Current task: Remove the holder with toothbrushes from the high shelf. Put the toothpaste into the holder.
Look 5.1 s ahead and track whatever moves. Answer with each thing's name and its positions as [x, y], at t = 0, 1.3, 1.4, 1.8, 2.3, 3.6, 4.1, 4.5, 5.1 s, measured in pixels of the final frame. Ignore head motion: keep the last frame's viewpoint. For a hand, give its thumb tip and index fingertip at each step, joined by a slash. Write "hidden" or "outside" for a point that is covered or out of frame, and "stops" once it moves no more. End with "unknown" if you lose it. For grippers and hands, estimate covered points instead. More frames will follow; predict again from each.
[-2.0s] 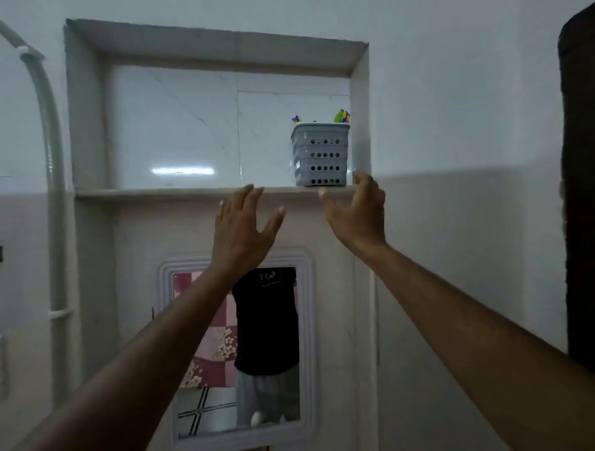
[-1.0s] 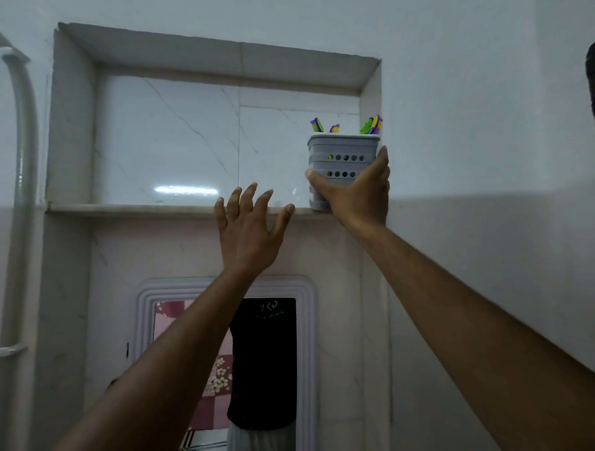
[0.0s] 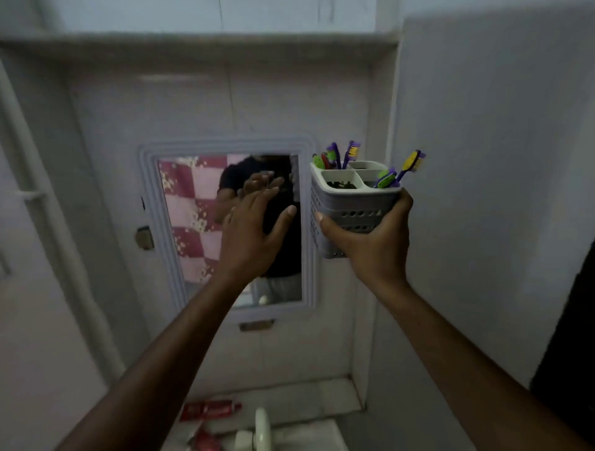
grey perforated toothbrush holder: [355, 210] [302, 421] [302, 424] [298, 428] [302, 431] [305, 410] [293, 401] [298, 397] [300, 403]
red toothpaste tube with white cap: [205, 441] [205, 441] [195, 444] outside [213, 432] [311, 390] [294, 380] [298, 377] [301, 383]
red Closeup toothpaste tube with red cap: [209, 409] [209, 409] [209, 409] [209, 409] [209, 409] [209, 409] [203, 413] [227, 407] [271, 384]
left hand: [290, 207]/[279, 187] outside/[229, 445] outside outside [230, 404]/[233, 412] [247, 394]/[246, 392] [219, 422]/[224, 401] [234, 412]/[231, 404] [263, 384]/[266, 367]
right hand: [320, 214]/[385, 184] outside/[329, 427] outside/[330, 430] [274, 450]/[322, 431] outside/[323, 432] [287, 436]/[318, 412] [279, 426]/[311, 400] [284, 423]/[315, 397] [280, 425]/[313, 404]

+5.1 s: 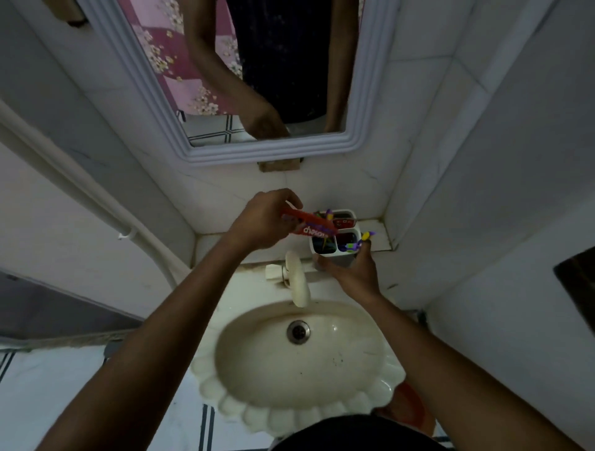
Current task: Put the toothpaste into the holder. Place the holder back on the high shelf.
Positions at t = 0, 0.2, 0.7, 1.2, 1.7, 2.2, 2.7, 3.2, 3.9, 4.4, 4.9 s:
grey perforated toothbrush holder: [337, 239] [338, 238] [340, 238] [338, 236] [344, 230] [425, 194] hidden hidden hidden hidden hidden
red toothpaste tube with white cap: [344, 223] [346, 222] [348, 222] [347, 220] [354, 206] [448, 126] hidden hidden hidden hidden hidden
red Closeup toothpaste tube with red cap: [309, 224] [323, 231] [332, 237] [329, 241] [331, 228] [430, 164] hidden hidden hidden hidden hidden
left hand: [296, 221]/[298, 204] [312, 216]/[315, 209] [317, 226]/[322, 217] [308, 227]/[309, 220] [299, 222]/[294, 214] [339, 177]/[313, 149] unknown
right hand: [315, 257]/[348, 238] [316, 258]/[349, 237] [314, 258]/[356, 236] [311, 253]/[358, 234] [318, 241]/[364, 219] [387, 183]/[459, 143] unknown

